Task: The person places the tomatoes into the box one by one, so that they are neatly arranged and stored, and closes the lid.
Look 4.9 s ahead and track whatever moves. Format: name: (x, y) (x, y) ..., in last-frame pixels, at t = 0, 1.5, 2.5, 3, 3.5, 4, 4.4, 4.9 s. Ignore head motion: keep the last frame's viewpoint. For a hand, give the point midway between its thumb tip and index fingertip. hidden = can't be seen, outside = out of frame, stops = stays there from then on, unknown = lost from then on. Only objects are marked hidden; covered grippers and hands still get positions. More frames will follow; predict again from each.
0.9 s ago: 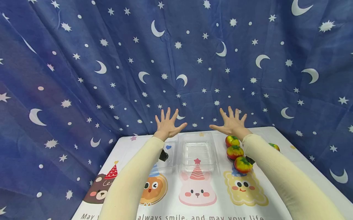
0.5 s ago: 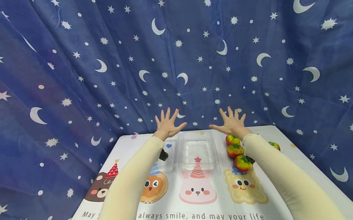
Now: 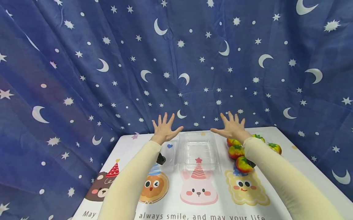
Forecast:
left hand: (178, 120) (156, 135) (149, 140) (150, 143) (151, 146) stops
right hand: (216, 121) (223, 134) (227, 138) (229, 139) (231, 137) (232, 136) (235, 134) (239, 130)

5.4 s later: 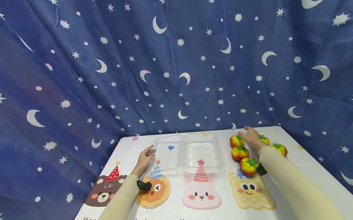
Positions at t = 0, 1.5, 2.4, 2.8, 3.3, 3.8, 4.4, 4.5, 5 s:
yellow-red tomato: (237, 142) (234, 142) (226, 129) (217, 130) (203, 135) (195, 140) (193, 141) stops
right hand: (242, 131) (241, 140) (229, 126) (220, 126) (205, 131) (196, 137) (195, 140) stops

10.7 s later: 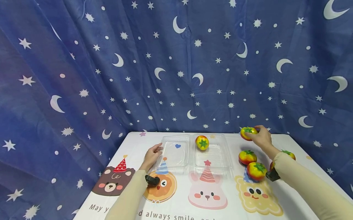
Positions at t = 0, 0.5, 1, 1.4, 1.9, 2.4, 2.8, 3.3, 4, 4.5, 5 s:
yellow-red tomato: (249, 133) (235, 129) (218, 132) (209, 141) (202, 147) (203, 150) (203, 151) stops
right hand: (251, 130) (236, 126) (219, 130) (208, 137) (201, 145) (202, 148) (203, 150) (203, 150) (205, 150) (205, 150) (222, 136)

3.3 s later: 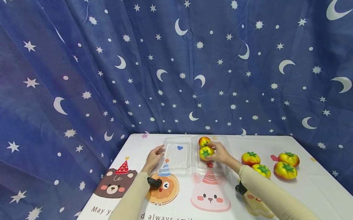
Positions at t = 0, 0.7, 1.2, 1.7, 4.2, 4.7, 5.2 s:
yellow-red tomato: (288, 159) (288, 159) (288, 159) (288, 159) (284, 158) (281, 155) (265, 140)
right hand: (206, 152) (207, 151) (207, 151) (224, 138) (292, 157) (289, 152) (271, 137)

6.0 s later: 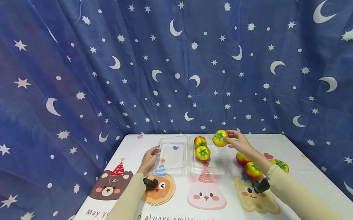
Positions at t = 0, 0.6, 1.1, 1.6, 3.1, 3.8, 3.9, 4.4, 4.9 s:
yellow-red tomato: (221, 139) (206, 151) (203, 158) (202, 160) stops
right hand: (224, 135) (208, 146) (204, 154) (204, 156) (207, 153) (207, 153) (207, 153) (207, 152) (215, 145)

